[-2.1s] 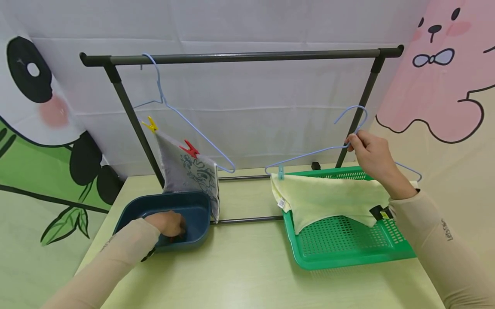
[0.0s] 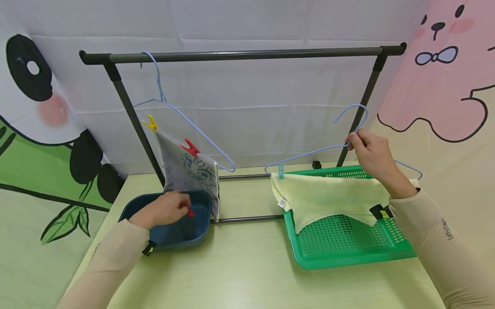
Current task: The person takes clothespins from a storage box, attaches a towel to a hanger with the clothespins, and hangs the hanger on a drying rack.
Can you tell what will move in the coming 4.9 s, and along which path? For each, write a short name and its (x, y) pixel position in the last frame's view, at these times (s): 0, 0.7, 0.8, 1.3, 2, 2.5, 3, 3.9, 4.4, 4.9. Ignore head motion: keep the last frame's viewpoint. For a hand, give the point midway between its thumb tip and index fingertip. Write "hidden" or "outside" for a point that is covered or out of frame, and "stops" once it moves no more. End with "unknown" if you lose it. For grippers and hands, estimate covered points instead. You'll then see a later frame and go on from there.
blue wire hanger: (350, 143) (350, 143) (351, 143) (349, 146) (351, 135) (351, 126) (337, 131) (329, 139) stops
pale yellow towel: (336, 197) (337, 197) (338, 197) (337, 197) (334, 189) (330, 183) (324, 187) (324, 192) (322, 197) (321, 198)
red clothespin: (190, 213) (210, 211) (215, 211) (241, 209) (269, 196) (283, 188) (296, 179) (324, 171) (336, 170) (344, 173)
light blue clothespin: (281, 172) (281, 172) (282, 172) (280, 172) (276, 161) (268, 154) (262, 158) (258, 161) (254, 162) (253, 163)
left hand: (183, 209) (202, 211) (207, 210) (232, 210) (261, 197) (278, 190) (291, 180) (318, 168) (329, 169) (338, 171)
right hand: (340, 140) (342, 139) (342, 140) (340, 143) (341, 130) (338, 120) (327, 125) (319, 136) stops

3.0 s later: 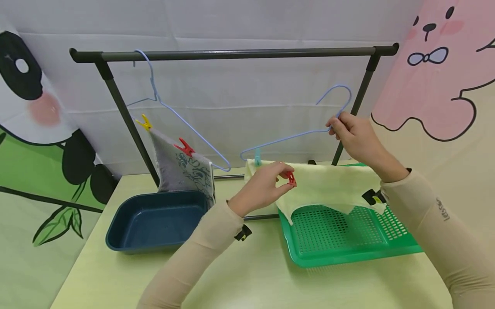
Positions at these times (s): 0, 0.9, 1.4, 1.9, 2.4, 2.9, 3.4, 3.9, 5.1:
blue wire hanger: (331, 130) (323, 138) stops
pale yellow towel: (319, 186) (319, 191) (317, 195) (316, 197) (316, 201) (316, 201) (317, 203) (315, 198) (314, 194)
red clothespin: (291, 179) (319, 170) (330, 169) (338, 172) (343, 175) stops
light blue clothespin: (258, 157) (253, 160) (250, 162) (248, 162) (246, 162) (246, 162) (246, 161) (249, 159) (251, 159)
left hand: (286, 179) (313, 167) (324, 168) (332, 170) (337, 175) (336, 176) (336, 178) (327, 164) (289, 139)
right hand: (322, 125) (314, 136) stops

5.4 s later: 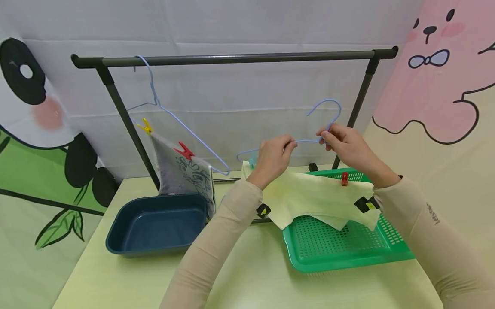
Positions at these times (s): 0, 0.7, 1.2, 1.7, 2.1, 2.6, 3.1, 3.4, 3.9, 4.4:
blue wire hanger: (322, 141) (318, 122) (318, 116) (313, 110) (302, 98) (290, 87) (285, 85) (283, 87) (280, 97) (278, 101)
pale yellow towel: (315, 197) (310, 186) (311, 185) (305, 179) (297, 175) (291, 167) (289, 165) (290, 165) (293, 170) (292, 174)
red clothespin: (345, 179) (342, 167) (345, 162) (341, 157) (329, 150) (318, 139) (314, 138) (313, 138) (313, 144) (311, 148)
light blue clothespin: (252, 161) (245, 150) (245, 147) (241, 133) (228, 124) (217, 117) (216, 116) (217, 117) hidden hidden
left hand: (290, 146) (284, 127) (284, 123) (275, 118) (266, 105) (255, 93) (253, 91) (252, 94) (247, 107) (248, 111)
right hand: (313, 138) (327, 133) (336, 129) (333, 125) (334, 126) (336, 122) (332, 119) (331, 120) (329, 124) (325, 131)

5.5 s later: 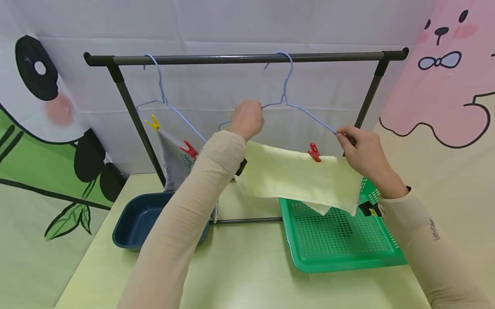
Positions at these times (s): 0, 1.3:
pale yellow towel: (297, 177) (287, 169)
red clothespin: (314, 153) (297, 151)
left hand: (252, 118) (253, 103)

